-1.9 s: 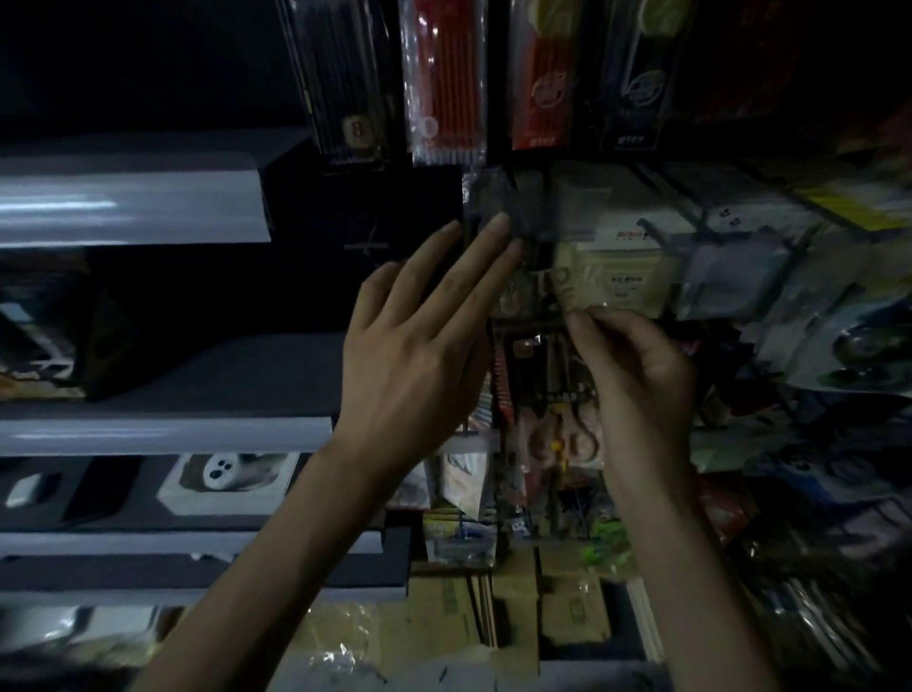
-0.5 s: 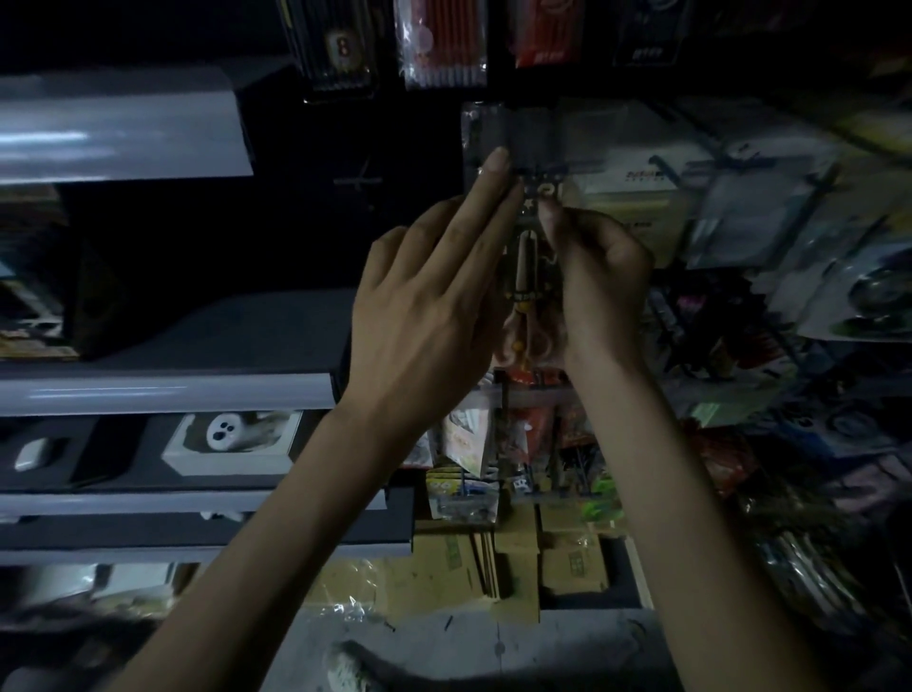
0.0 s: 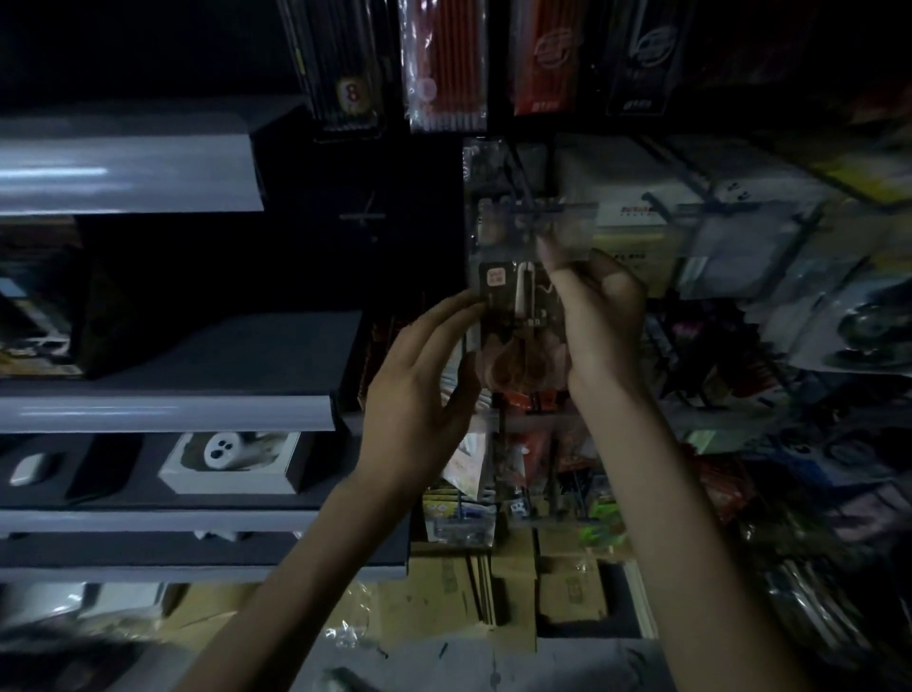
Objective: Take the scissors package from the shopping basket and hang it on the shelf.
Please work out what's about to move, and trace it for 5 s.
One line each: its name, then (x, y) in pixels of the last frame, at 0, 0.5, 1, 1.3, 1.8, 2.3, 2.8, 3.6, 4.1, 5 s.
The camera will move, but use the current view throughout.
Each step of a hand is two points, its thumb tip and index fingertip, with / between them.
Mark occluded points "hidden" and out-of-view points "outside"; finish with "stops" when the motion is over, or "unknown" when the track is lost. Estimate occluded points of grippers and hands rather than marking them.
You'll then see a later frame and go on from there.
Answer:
pink scissors package: (522, 311) (525, 306) (523, 303) (516, 278) (505, 244) (506, 243) (505, 242) (484, 237) hidden hidden
left hand: (472, 356)/(476, 303) (481, 351)/(484, 347) (483, 378)/(481, 372) (480, 355)/(477, 347) (471, 307)/(471, 299) (469, 321)/(473, 303) (474, 325)/(477, 303) (377, 411)/(382, 382) outside unknown
right hand: (544, 238)/(538, 266) (551, 297)/(563, 288) (545, 370)/(574, 347) (542, 339)/(561, 325) (526, 287)/(543, 283) (517, 317)/(544, 284) (514, 317)/(528, 284) (423, 386)/(430, 348) (37, 591)/(35, 536) unknown

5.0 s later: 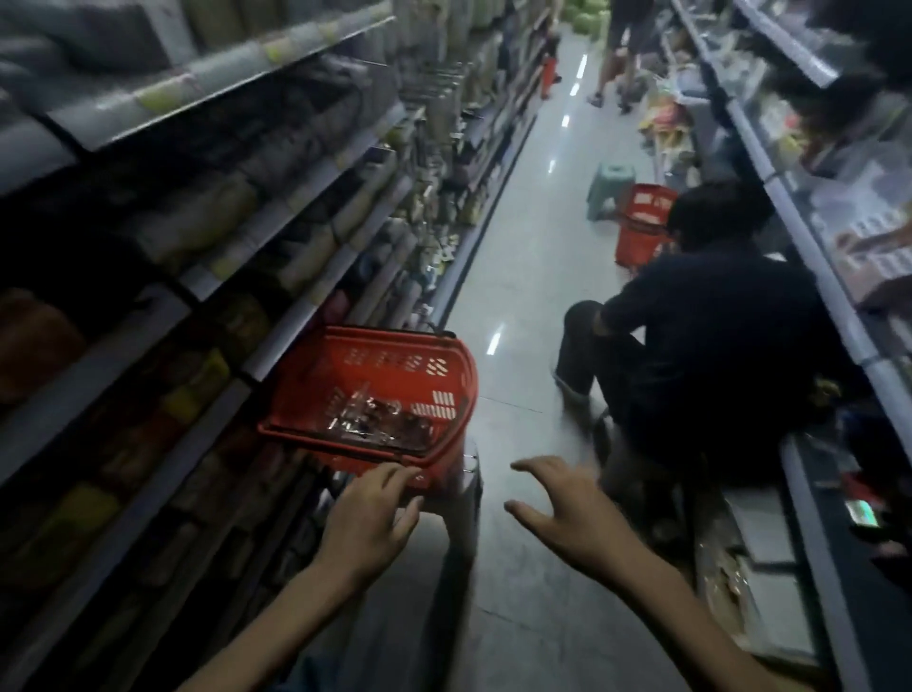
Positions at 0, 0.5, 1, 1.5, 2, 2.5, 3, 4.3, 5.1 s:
pink scissors package: hidden (408, 451) (408, 451) (404, 450) (403, 454) (380, 408) (343, 403) (329, 392) (348, 374)
purple scissors package: hidden hidden (389, 399) (389, 399) (389, 399) (389, 399) (389, 399) (373, 375) (362, 336)
left hand: (419, 501)/(415, 479) (373, 426)/(363, 420) (367, 433)/(359, 429) (362, 423)/(359, 419) (360, 422)/(358, 416) (362, 398)/(333, 385) (343, 391)/(346, 410) (330, 383)/(344, 403) (364, 347)/(362, 354)
right hand: (508, 502)/(511, 462) (433, 417)/(432, 407) (425, 439)/(428, 433) (401, 448)/(409, 441) (413, 451)/(413, 432) (386, 411)/(388, 410) (385, 406)/(390, 413) (383, 376)/(385, 369) (371, 339)/(394, 359)

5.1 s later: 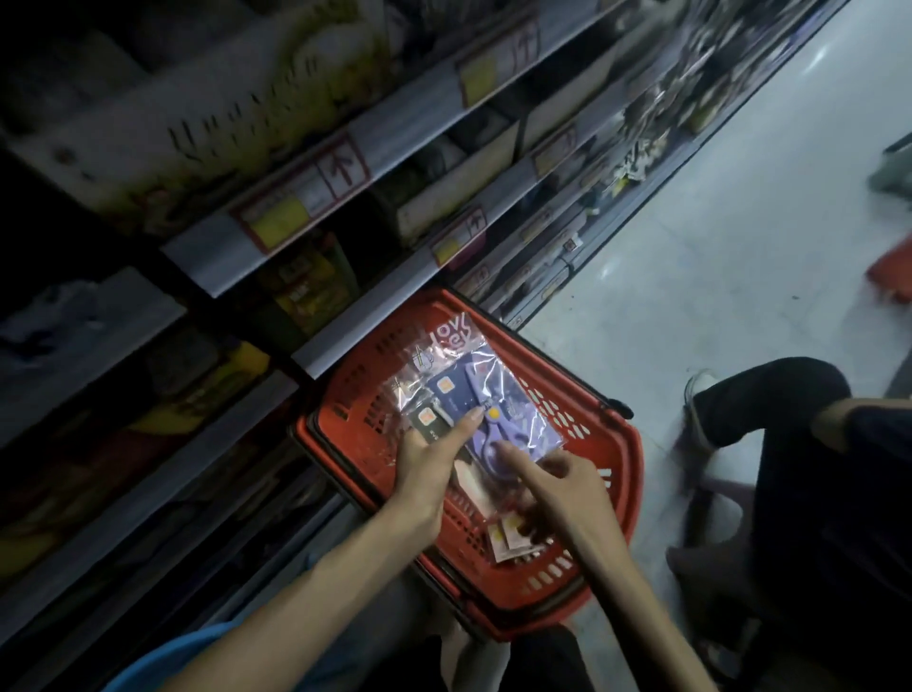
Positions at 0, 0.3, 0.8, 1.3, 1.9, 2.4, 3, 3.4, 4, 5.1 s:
pink scissors package: (439, 428) (438, 431) (488, 451) (698, 622) outside hidden hidden hidden hidden hidden
purple scissors package: (487, 411) (504, 438) (518, 541) outside hidden hidden hidden hidden hidden hidden
left hand: (481, 418)/(472, 412) (494, 434)/(489, 413) (525, 476)/(522, 456) (706, 589)/(720, 568) outside unknown
right hand: (500, 441)/(524, 490) (578, 411)/(588, 391) (565, 396)/(553, 417) (866, 597)/(828, 637) outside unknown

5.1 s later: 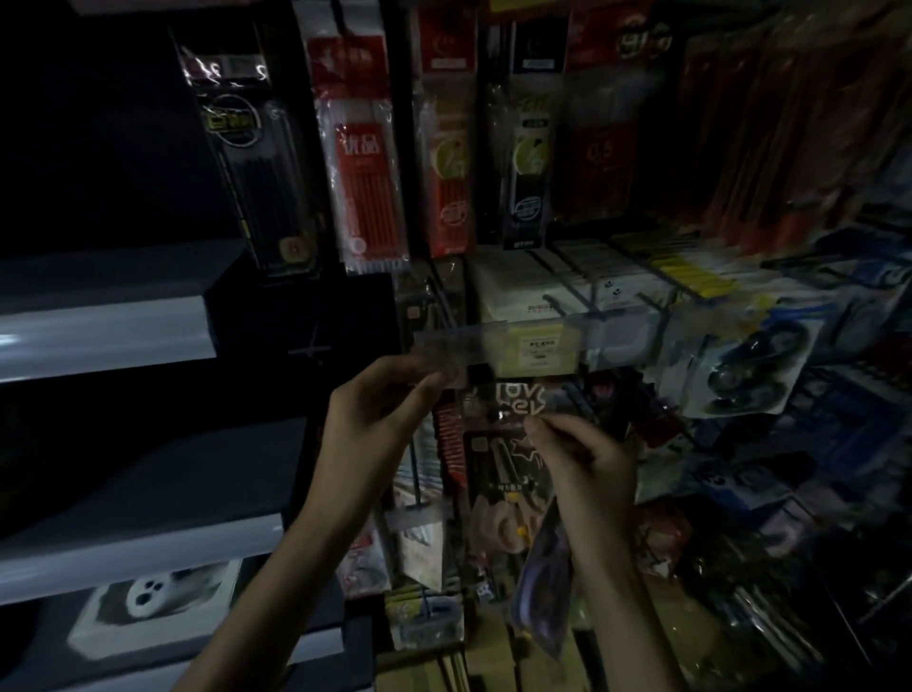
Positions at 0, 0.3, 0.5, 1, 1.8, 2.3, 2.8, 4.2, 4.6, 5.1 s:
pink scissors package: (509, 478) (507, 471) (489, 473) (473, 428) (457, 399) (460, 396) (451, 391) (446, 356) (439, 338) (438, 331)
purple scissors package: (544, 574) (550, 564) (542, 561) (513, 513) (476, 475) (475, 468) (483, 467) (486, 514) (470, 478) (474, 478)
clear plastic price tag holder: (463, 354) (465, 341) (459, 316) (463, 306) (464, 304) (462, 305) (459, 349) stops
left hand: (435, 381)/(441, 374) (430, 377)/(440, 356) (417, 372)/(424, 319) (416, 373)/(430, 313) (413, 379)/(429, 316) (417, 391)/(437, 327) (407, 433)/(427, 385) (418, 413)/(415, 407) (415, 390)/(413, 389) (412, 407)/(409, 391)
right hand: (532, 421)/(533, 417) (527, 415)/(525, 409) (517, 408)/(513, 406) (495, 365)/(489, 370) (474, 344)/(471, 347) (469, 343)/(470, 349) (469, 342)/(472, 358) (468, 396)/(478, 405) (469, 366)/(482, 374) (460, 378)/(468, 378)

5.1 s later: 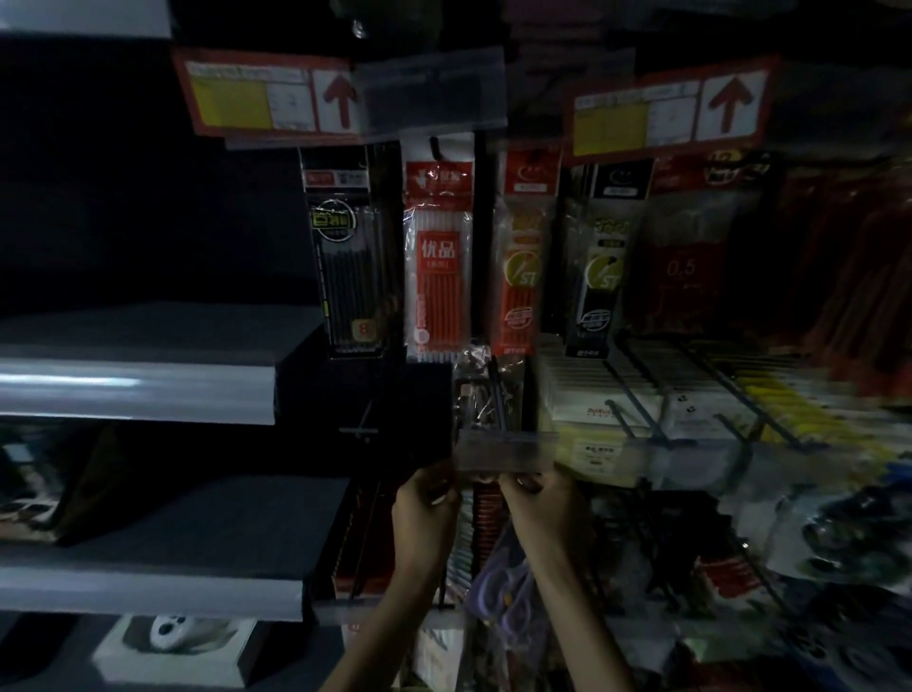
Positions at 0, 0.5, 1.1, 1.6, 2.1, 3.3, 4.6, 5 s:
purple scissors package: (506, 588) (505, 599) (515, 653) (477, 668) outside outside (561, 689) (529, 622)
clear plastic price tag holder: (506, 451) (506, 451) (506, 451) (506, 451) (506, 451) (506, 451) (512, 427) (507, 420)
left hand: (453, 490)/(452, 472) (454, 501)/(457, 472) (472, 545)/(484, 538) (451, 679)/(458, 670) outside (473, 664)/(483, 670) (485, 514)/(497, 431) (450, 499)/(461, 422)
right hand: (506, 470)/(515, 471) (502, 478)/(509, 475) (532, 497)/(526, 542) (498, 532)/(480, 548) (500, 654)/(511, 602) (561, 665)/(549, 668) (570, 607)/(564, 601) (551, 541)/(546, 538)

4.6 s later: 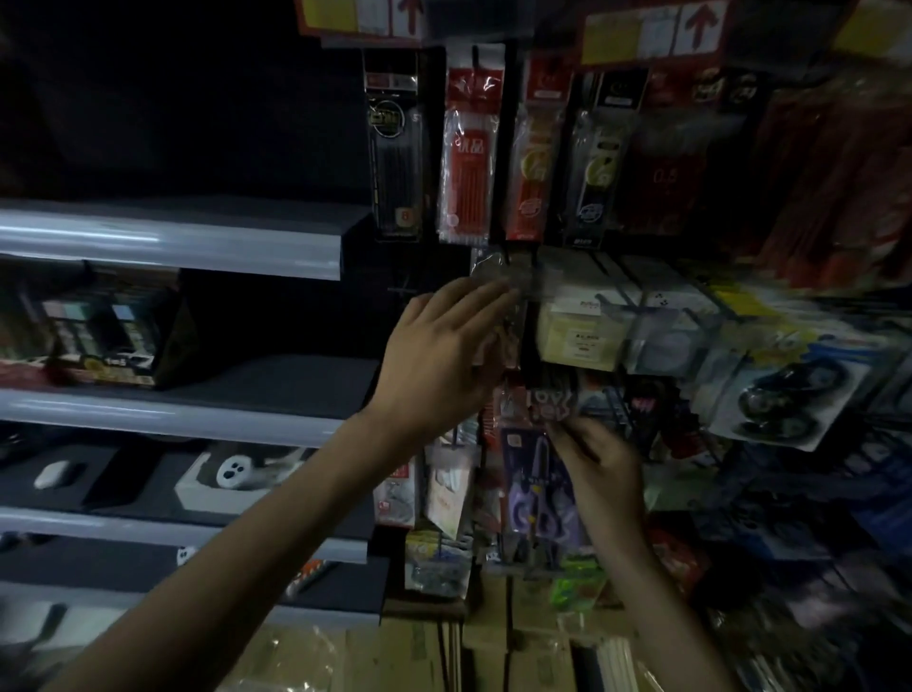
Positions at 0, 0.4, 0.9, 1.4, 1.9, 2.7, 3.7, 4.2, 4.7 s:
purple scissors package: (542, 478) (522, 435) (517, 389) (505, 371) (505, 376) (501, 369) (499, 361) (500, 362) (505, 370)
clear plastic price tag holder: (520, 282) (516, 282) (525, 283) (526, 280) (526, 280) (527, 277) (527, 275) (525, 272) (516, 307)
left hand: (497, 340)/(509, 285) (470, 339)/(481, 283) (469, 339)/(485, 278) (458, 334)/(484, 277) (461, 333)/(487, 277) (460, 333)/(486, 279) (465, 335)/(484, 280) (452, 336)/(483, 278) (459, 393)/(479, 336)
right hand: (553, 427)/(549, 426) (542, 381)/(538, 380) (540, 339)/(539, 344) (525, 321)/(520, 327) (530, 327)/(524, 335) (521, 317)/(518, 322) (519, 305)/(523, 309) (522, 307)/(527, 314) (537, 326)/(530, 341)

